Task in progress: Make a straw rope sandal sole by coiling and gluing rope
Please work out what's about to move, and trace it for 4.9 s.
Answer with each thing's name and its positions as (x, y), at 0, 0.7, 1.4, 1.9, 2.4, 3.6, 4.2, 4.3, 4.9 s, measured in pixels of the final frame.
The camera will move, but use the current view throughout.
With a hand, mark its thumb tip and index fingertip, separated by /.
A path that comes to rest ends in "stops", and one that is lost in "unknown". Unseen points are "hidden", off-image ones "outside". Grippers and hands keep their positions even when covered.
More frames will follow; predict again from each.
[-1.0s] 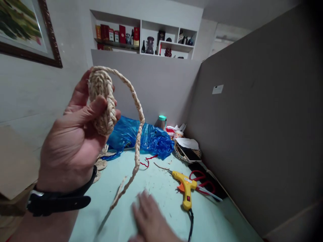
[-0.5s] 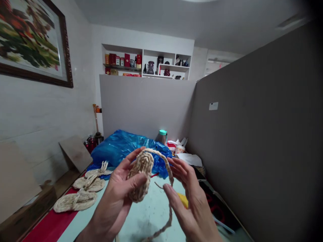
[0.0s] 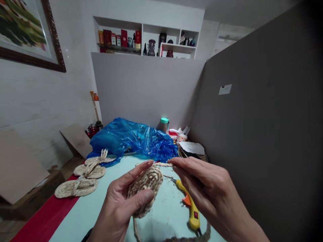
coiled straw rope sole with loose braided tail: (146, 189) (148, 197) (153, 190) (150, 187) (153, 181) (158, 195) (149, 183) (148, 183) (145, 178)
left hand: (155, 184)/(150, 161) (155, 190)/(149, 170) (160, 183)/(147, 165) (157, 182)/(142, 163) (141, 170)/(143, 159) (157, 183)/(158, 180) (146, 170)/(147, 171) (145, 169)/(146, 170) (142, 165)/(141, 165)
right hand: (178, 171)/(169, 167) (177, 204)/(171, 213) (166, 195)/(162, 207) (157, 192)/(152, 193) (159, 182)/(151, 168) (158, 186)/(165, 197) (164, 175)/(162, 186) (163, 174)/(161, 185) (155, 188)/(157, 190)

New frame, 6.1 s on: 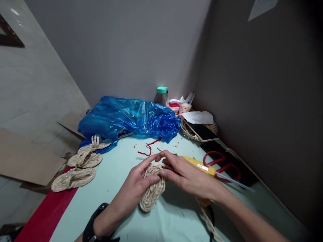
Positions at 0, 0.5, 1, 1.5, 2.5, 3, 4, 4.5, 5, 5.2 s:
coiled straw rope sole with loose braided tail: (152, 188) (141, 173) (140, 173) (141, 171) (149, 183) (141, 170) (137, 163) (142, 164) (143, 163) (144, 160)
left hand: (160, 175)/(161, 153) (146, 159)/(144, 151) (144, 158)/(140, 149) (142, 157)/(139, 152) (152, 169)/(157, 162) (141, 155)/(142, 154) (131, 151)/(133, 149) (135, 154)/(136, 150) (134, 154)/(134, 148) (141, 157)/(137, 147)
right hand: (160, 170)/(157, 164) (160, 170)/(162, 178) (161, 177)/(152, 173) (152, 177)/(144, 165) (156, 173)/(158, 176) (161, 166)/(164, 178) (148, 172)/(143, 173) (148, 168)/(144, 173) (150, 164)/(145, 179) (154, 162)/(153, 180)

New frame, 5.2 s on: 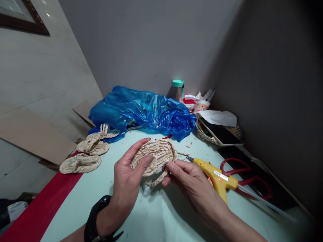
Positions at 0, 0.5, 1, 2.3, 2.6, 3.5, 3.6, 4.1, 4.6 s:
coiled straw rope sole with loose braided tail: (154, 156) (155, 161) (171, 146) (156, 171) (157, 172) (158, 174) (154, 172) (160, 166) (173, 149)
left hand: (150, 152)/(147, 140) (156, 155)/(159, 141) (128, 138)/(132, 134) (153, 162)/(154, 172) (153, 165)/(160, 175) (148, 169)/(149, 180) (150, 167)/(155, 177) (148, 156)/(155, 155) (155, 174)/(154, 182)
right hand: (166, 160)/(163, 180) (159, 171)/(156, 165) (174, 158)/(174, 161) (159, 168)/(154, 162) (160, 166)/(156, 169) (155, 176)/(153, 171) (157, 173)/(155, 171) (164, 162)/(160, 163) (186, 150)/(176, 143)

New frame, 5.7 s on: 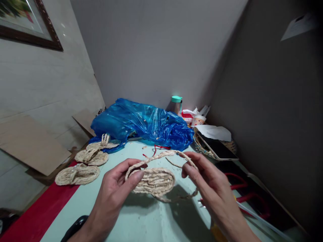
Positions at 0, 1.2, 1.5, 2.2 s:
coiled straw rope sole with loose braided tail: (153, 182) (134, 192) (135, 189) (144, 185)
left hand: (145, 168)/(144, 164) (142, 168)/(142, 163) (144, 167)/(143, 164) (150, 173)/(148, 162)
right hand: (186, 164)/(180, 158) (180, 114)/(178, 117) (161, 105)/(151, 102) (210, 193)/(223, 203)

